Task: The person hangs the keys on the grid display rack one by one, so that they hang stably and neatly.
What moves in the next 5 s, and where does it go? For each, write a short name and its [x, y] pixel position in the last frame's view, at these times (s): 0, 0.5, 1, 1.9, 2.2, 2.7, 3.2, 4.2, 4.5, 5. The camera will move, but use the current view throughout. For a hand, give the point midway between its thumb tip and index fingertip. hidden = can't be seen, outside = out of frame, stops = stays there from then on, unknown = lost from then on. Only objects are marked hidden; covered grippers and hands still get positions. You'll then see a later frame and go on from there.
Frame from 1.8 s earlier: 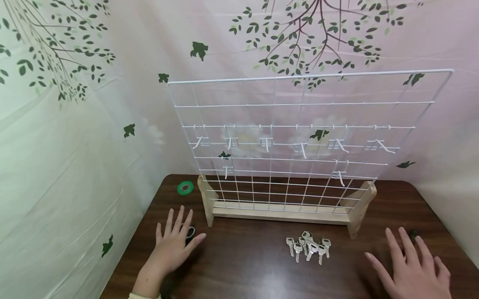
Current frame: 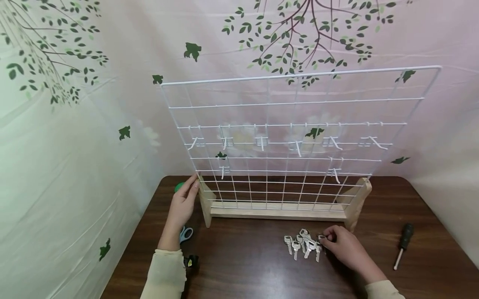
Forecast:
silver key with ring: [323, 242] [322, 245] [322, 245] [310, 234] [287, 226] [237, 213] [199, 186] [187, 165] [191, 161] [198, 157]
right hand: [328, 241] [326, 242] [327, 243] [314, 227] [290, 218] [239, 202] [203, 174] [193, 154] [195, 154] [202, 154]

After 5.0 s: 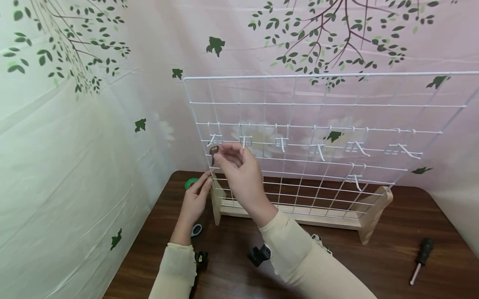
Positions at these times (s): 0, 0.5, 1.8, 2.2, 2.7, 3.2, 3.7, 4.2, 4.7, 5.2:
right hand: [221, 151] [282, 173] [335, 253] [333, 256] [332, 258] [332, 259] [333, 259] [335, 261] [337, 256] [336, 256]

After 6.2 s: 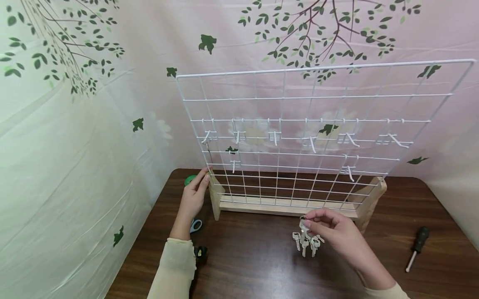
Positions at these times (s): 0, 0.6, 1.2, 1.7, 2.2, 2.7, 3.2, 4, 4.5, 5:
silver key with ring: [304, 228] [259, 204] [234, 185] [236, 183] [235, 175] stops
right hand: [310, 222] [263, 194] [238, 175] [239, 175] [268, 182] [306, 210] [322, 231] stops

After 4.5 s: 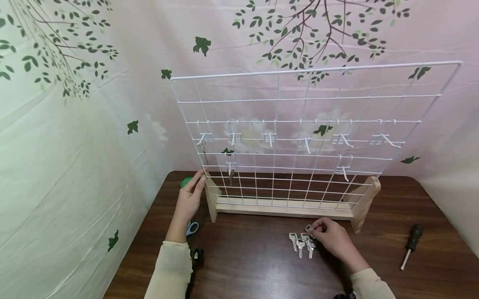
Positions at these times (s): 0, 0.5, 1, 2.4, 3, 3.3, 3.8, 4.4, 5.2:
silver key with ring: [310, 230] [311, 229] [312, 230] [301, 226] [287, 225] [265, 205] [247, 182] [236, 162] [235, 156]
right hand: [316, 233] [317, 232] [318, 230] [306, 223] [288, 216] [269, 199] [249, 170] [239, 141] [239, 143]

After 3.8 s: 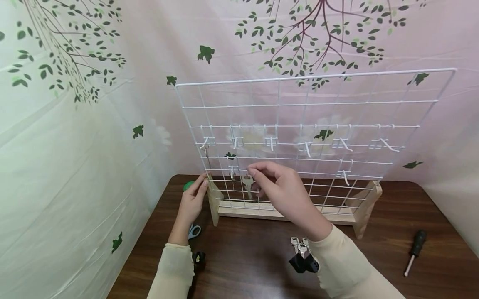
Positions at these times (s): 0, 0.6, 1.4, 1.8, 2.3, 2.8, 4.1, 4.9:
silver key with ring: [249, 185] [238, 165] [237, 159] stops
right hand: [250, 172] [241, 145] [241, 146] [253, 162] [297, 187] [325, 208] [320, 244] [318, 246]

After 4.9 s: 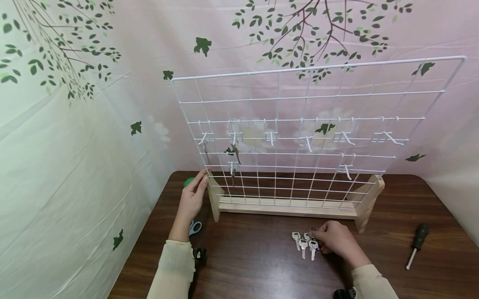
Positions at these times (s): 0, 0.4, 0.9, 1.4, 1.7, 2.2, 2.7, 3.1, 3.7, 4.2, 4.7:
silver key with ring: [315, 238] [316, 239] [320, 228] [302, 216] [288, 197] [270, 174] [268, 167] [269, 163] [273, 156] stops
right hand: [320, 241] [321, 239] [322, 226] [304, 207] [290, 190] [271, 166] [270, 158] [271, 156] [276, 158] [288, 164] [313, 184]

